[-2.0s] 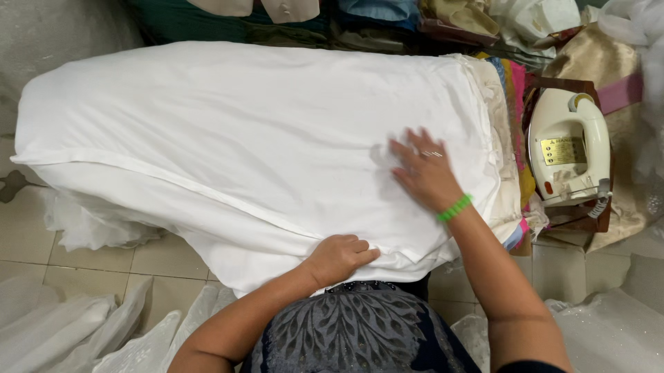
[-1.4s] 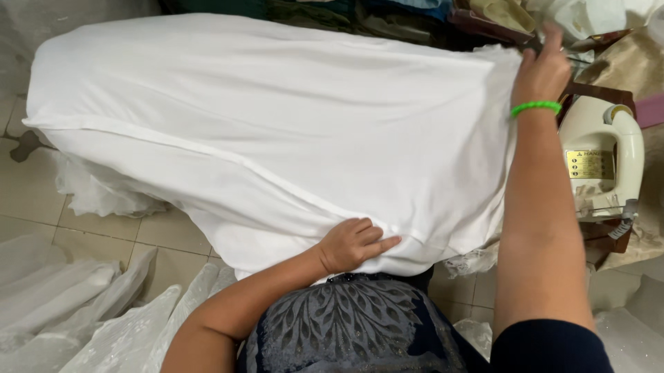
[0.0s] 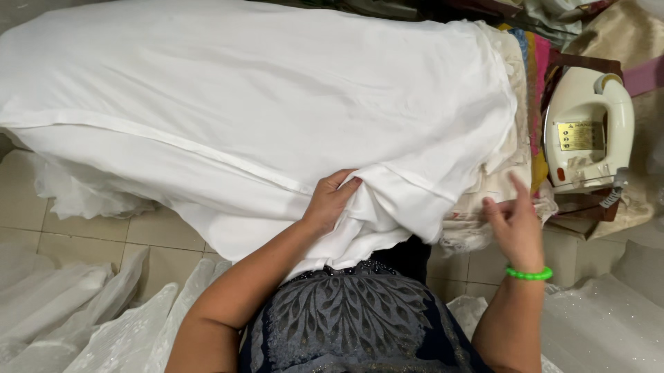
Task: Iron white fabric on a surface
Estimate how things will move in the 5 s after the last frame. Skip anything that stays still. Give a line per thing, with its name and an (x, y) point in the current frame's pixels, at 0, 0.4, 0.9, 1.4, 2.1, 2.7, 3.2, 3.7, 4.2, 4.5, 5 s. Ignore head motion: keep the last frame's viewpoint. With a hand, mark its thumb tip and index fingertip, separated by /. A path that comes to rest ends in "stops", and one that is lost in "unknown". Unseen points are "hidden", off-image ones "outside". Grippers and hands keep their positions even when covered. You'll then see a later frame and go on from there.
white dress with lace trim: (270, 124) (269, 130) (261, 138) (253, 137) (263, 140) (268, 127) (265, 128) (268, 127) (258, 129) (239, 130) (235, 126)
left hand: (362, 182)/(366, 177) (360, 182)/(366, 177) (355, 176)/(367, 186) (358, 182)/(365, 180) (368, 211)/(370, 220) (362, 207)/(371, 187) (359, 203)/(367, 192) (355, 205)/(362, 195) (353, 206)/(361, 196) (359, 198)/(370, 192) (336, 174)/(353, 205)
right hand: (486, 205)/(513, 180) (406, 225)/(424, 175) (432, 210)/(443, 185) (449, 203)/(460, 189) (507, 159)/(529, 138) (493, 156)/(513, 169) (503, 151)/(492, 139) (486, 184)/(465, 173) (414, 208)/(423, 166) (337, 196)/(353, 157) (335, 195)/(342, 165)

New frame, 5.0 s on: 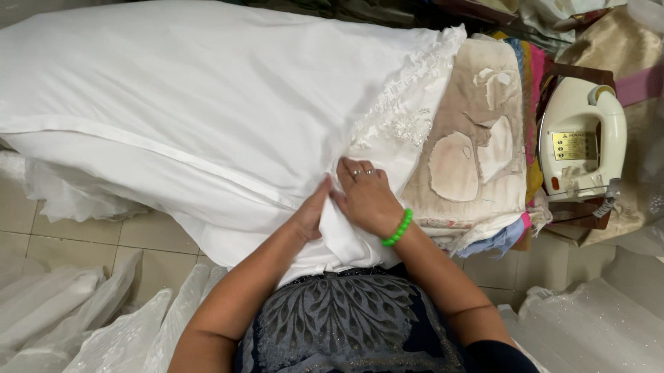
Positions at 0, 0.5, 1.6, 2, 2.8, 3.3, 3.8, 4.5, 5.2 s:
white dress with lace trim: (233, 130) (233, 133) (228, 140) (225, 140) (221, 139) (228, 132) (264, 132) (265, 135) (267, 139)
left hand: (335, 178)/(352, 210) (343, 187)/(346, 197) (349, 200)/(356, 196) (324, 210)/(300, 193) (329, 179)/(343, 166) (345, 171)/(324, 147) (473, 237)/(472, 182) (381, 267)/(394, 263) (432, 275)/(428, 281)
right hand: (334, 199)/(341, 170) (391, 166)/(407, 127) (338, 223)/(336, 187) (348, 233)/(326, 206) (379, 173)/(371, 156) (375, 177)/(376, 150) (523, 139)/(479, 116) (515, 111)/(500, 91) (488, 79)/(495, 90)

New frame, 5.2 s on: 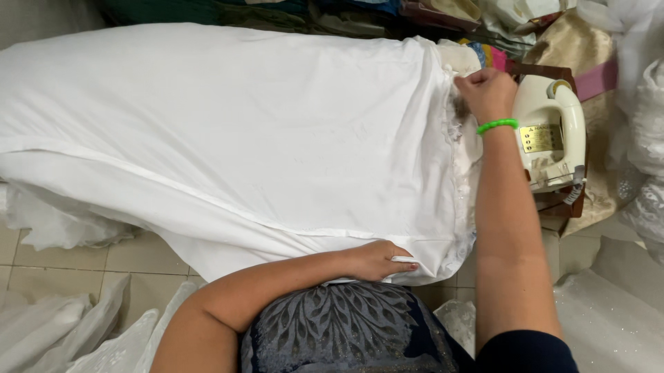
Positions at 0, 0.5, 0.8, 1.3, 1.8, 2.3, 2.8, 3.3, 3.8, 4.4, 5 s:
white dress with lace trim: (249, 150) (251, 167) (257, 166) (244, 157) (251, 154) (268, 147) (268, 146) (264, 147) (261, 149) (254, 153) (243, 152)
cream electric iron: (548, 135) (548, 135) (548, 135) (548, 135) (548, 135) (548, 135) (548, 133) (543, 133) (544, 135) (481, 164) (413, 73)
left hand: (418, 272)/(415, 280) (433, 265)/(439, 261) (432, 263)/(438, 262) (422, 273)/(422, 272) (420, 273)/(396, 281) (367, 276)/(369, 238) (360, 270)/(362, 269) (359, 267)/(363, 268) (361, 268)/(357, 269) (364, 269)/(373, 266) (367, 264)/(375, 258)
right hand: (457, 82)/(463, 92) (474, 76)/(475, 83) (492, 64)/(497, 68) (480, 94)/(499, 90) (423, 86)/(449, 52) (451, 179)/(475, 152) (558, 128)/(572, 83) (559, 123)/(574, 94) (554, 120)/(588, 109) (511, 185)/(524, 163) (427, 64)/(438, 50)

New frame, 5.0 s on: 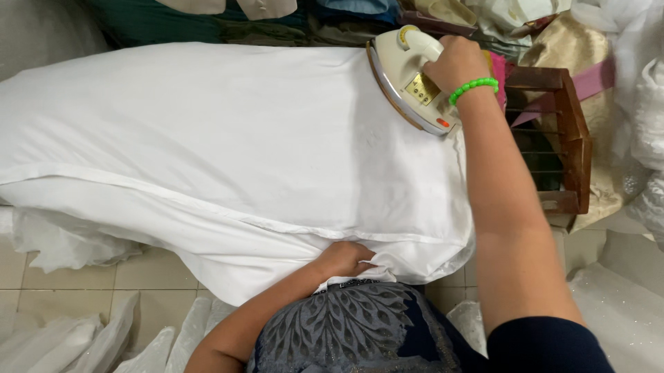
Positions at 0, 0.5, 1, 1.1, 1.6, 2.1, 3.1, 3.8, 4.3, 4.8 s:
white dress with lace trim: (249, 166) (246, 163) (237, 166) (239, 166) (247, 171) (242, 145) (246, 163) (238, 167) (243, 165) (252, 164)
cream electric iron: (413, 81) (394, 186) (352, 112) (345, 160) (315, 99) (210, 182) (377, 177) (418, 69) (317, 192) (256, 77)
left hand: (377, 270)/(384, 264) (374, 264)/(382, 258) (360, 278)/(366, 255) (343, 272)/(352, 250) (316, 235)/(321, 234) (317, 232)/(321, 233) (321, 236)/(322, 238) (319, 240)/(320, 238) (321, 239)/(321, 238) (321, 238)/(324, 242)
right hand: (427, 72)/(437, 58) (423, 190)/(424, 173) (364, 106)/(375, 83) (367, 169)/(371, 147) (334, 92)/(338, 74) (230, 180)/(221, 167) (404, 176)/(404, 174) (426, 66)/(443, 42) (355, 202)/(340, 185) (275, 64)/(279, 56)

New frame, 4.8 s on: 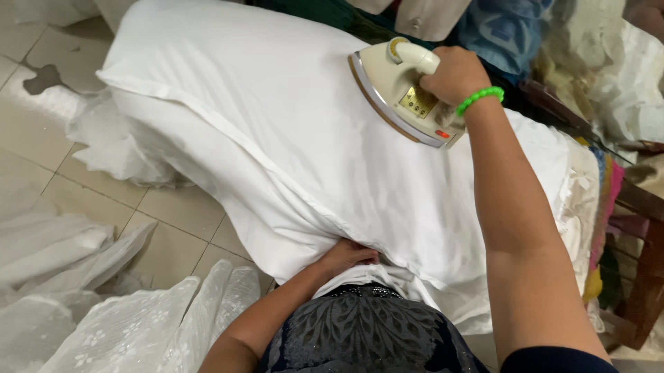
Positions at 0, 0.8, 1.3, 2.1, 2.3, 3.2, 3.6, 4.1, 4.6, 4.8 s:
white dress with lace trim: (327, 155) (335, 170) (334, 165) (337, 157) (337, 157) (337, 157) (337, 157) (337, 157) (346, 162) (349, 160)
cream electric iron: (405, 91) (279, 102) (279, 57) (417, 250) (459, 247) (468, 276) (553, 175) (513, 293) outside outside
left hand: (379, 259)/(379, 263) (380, 253)/(379, 256) (376, 257)/(378, 258) (323, 165)/(332, 166) (364, 156)/(349, 122) (365, 166)/(357, 138) (364, 175)/(355, 148) (381, 167)/(382, 157) (527, 275)/(539, 280) (525, 266)/(522, 268)
right hand: (427, 87)/(431, 80) (296, 96)/(300, 84) (291, 42)/(293, 34) (447, 279)/(443, 254) (489, 265)/(489, 245) (502, 311)/(492, 287) (581, 181)/(591, 170) (551, 316)/(531, 291) outside outside

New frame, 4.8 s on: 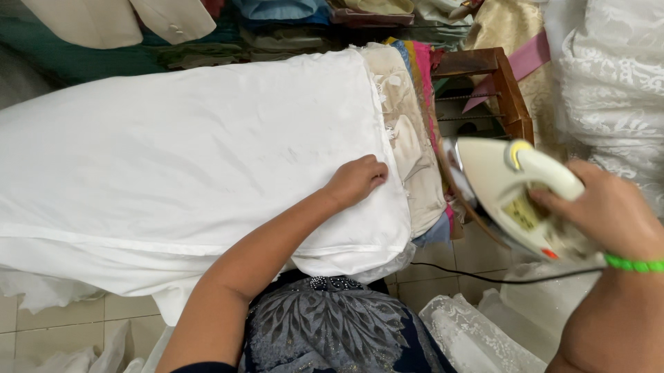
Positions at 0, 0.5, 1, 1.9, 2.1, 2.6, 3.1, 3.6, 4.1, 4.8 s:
white dress with lace trim: (223, 176) (221, 179) (210, 178) (179, 187) (177, 186) (189, 186) (180, 189) (189, 187) (184, 186) (182, 185)
cream electric iron: (516, 197) (494, 118) (488, 116) (488, 116) (488, 116) (488, 116) (488, 116) (480, 123) (474, 124) (350, 182)
left hand: (382, 185)/(382, 188) (399, 194)/(389, 199) (336, 180)/(333, 176) (167, 184)/(139, 159) (149, 180)/(147, 159) (107, 80)/(111, 97) (199, 211)/(144, 177) (179, 211)/(147, 199) (171, 209)/(154, 201) (141, 192)/(137, 189)
right hand: (536, 199)/(557, 199) (502, 117)/(518, 112) (374, 192)/(375, 164) (297, 98)/(287, 80) (313, 60)/(294, 47) (286, 133)/(277, 111) (457, 95)/(491, 75) (482, 123)/(501, 120) (474, 90)/(492, 71) (375, 191)/(376, 170)

